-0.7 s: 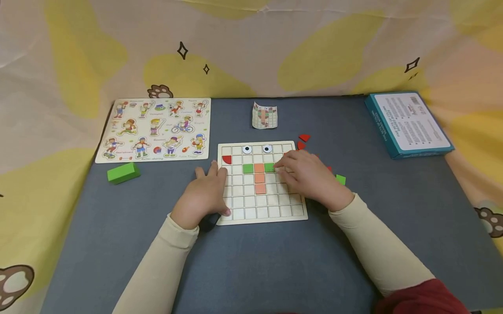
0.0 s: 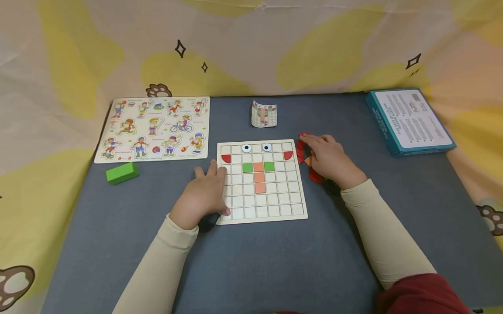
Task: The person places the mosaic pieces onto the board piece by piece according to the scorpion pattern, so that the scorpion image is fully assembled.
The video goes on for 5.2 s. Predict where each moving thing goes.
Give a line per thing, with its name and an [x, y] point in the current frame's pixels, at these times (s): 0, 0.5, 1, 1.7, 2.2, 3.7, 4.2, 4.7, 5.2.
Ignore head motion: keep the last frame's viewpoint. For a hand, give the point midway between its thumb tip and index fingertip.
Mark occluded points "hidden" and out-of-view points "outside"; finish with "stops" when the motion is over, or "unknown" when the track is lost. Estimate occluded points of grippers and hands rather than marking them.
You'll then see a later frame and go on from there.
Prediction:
red quarter-circle tile: [303, 136] [312, 141] [313, 144] [316, 146] [318, 149] [278, 149] stops
right hand: [304, 144] [310, 147] [311, 148] [313, 149] [316, 152] [282, 150] [308, 139] [304, 149] [308, 150]

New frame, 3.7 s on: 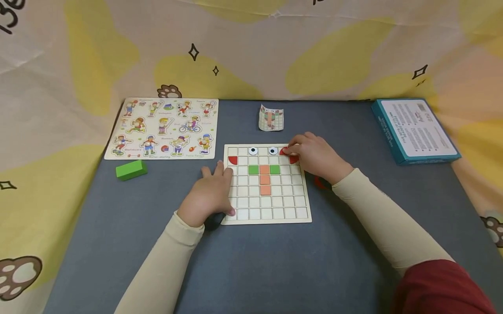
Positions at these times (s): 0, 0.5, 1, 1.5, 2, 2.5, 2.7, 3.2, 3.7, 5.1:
red quarter-circle tile: [306, 149] [306, 149] [307, 150] [313, 152] [315, 153] [256, 157] stops
right hand: [288, 153] [314, 143] [309, 153] [314, 154] [314, 154] [255, 160] [254, 161] [252, 162] [271, 146] [324, 166]

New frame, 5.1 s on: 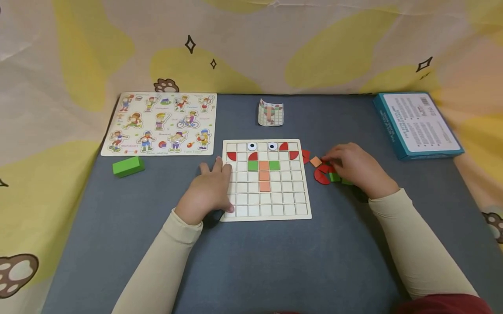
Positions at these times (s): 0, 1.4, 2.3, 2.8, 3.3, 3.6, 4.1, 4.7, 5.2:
red quarter-circle tile: [324, 168] [321, 163] [269, 153] [256, 174] stops
right hand: [325, 162] [321, 166] [268, 156] [256, 173] [252, 179] [249, 180] [252, 177] [260, 175] [305, 157]

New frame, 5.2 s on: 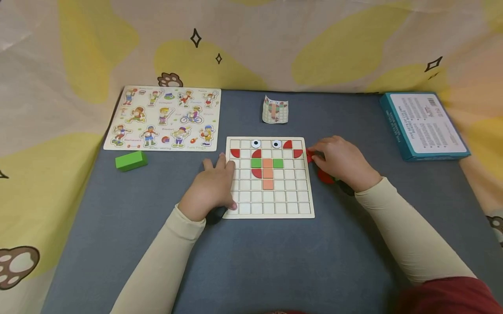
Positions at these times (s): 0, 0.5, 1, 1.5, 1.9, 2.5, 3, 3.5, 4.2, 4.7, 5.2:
red quarter-circle tile: [310, 154] [312, 148] [314, 148] [314, 150] [313, 150] [295, 161] [276, 175] stops
right hand: [309, 155] [313, 152] [316, 149] [313, 153] [311, 155] [293, 164] [277, 177] [280, 176] [330, 158] [342, 173] [344, 168]

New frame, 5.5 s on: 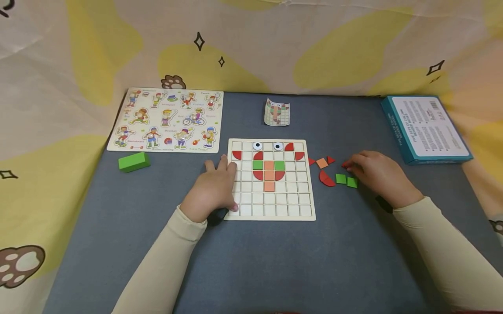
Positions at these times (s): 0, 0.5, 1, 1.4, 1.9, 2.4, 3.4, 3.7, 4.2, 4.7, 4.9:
red quarter-circle tile: [347, 165] [347, 164] [348, 167] [347, 166] [347, 166] [342, 166] [278, 156] stops
right hand: [345, 169] [346, 168] [342, 166] [341, 166] [343, 169] [339, 171] [278, 161] [280, 161] [321, 149] [327, 188] [326, 189]

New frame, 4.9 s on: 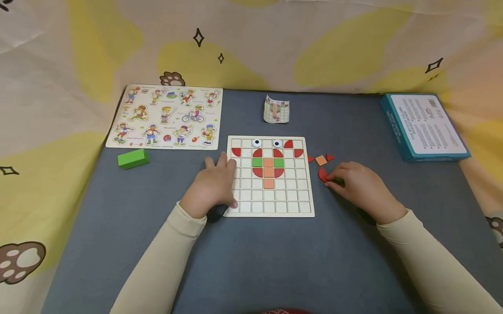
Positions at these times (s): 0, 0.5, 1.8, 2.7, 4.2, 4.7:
red quarter-circle tile: [326, 180] [323, 181] [316, 186] [307, 189] [325, 196] [293, 192]
right hand: [325, 186] [322, 185] [313, 188] [304, 188] [322, 200] [290, 197]

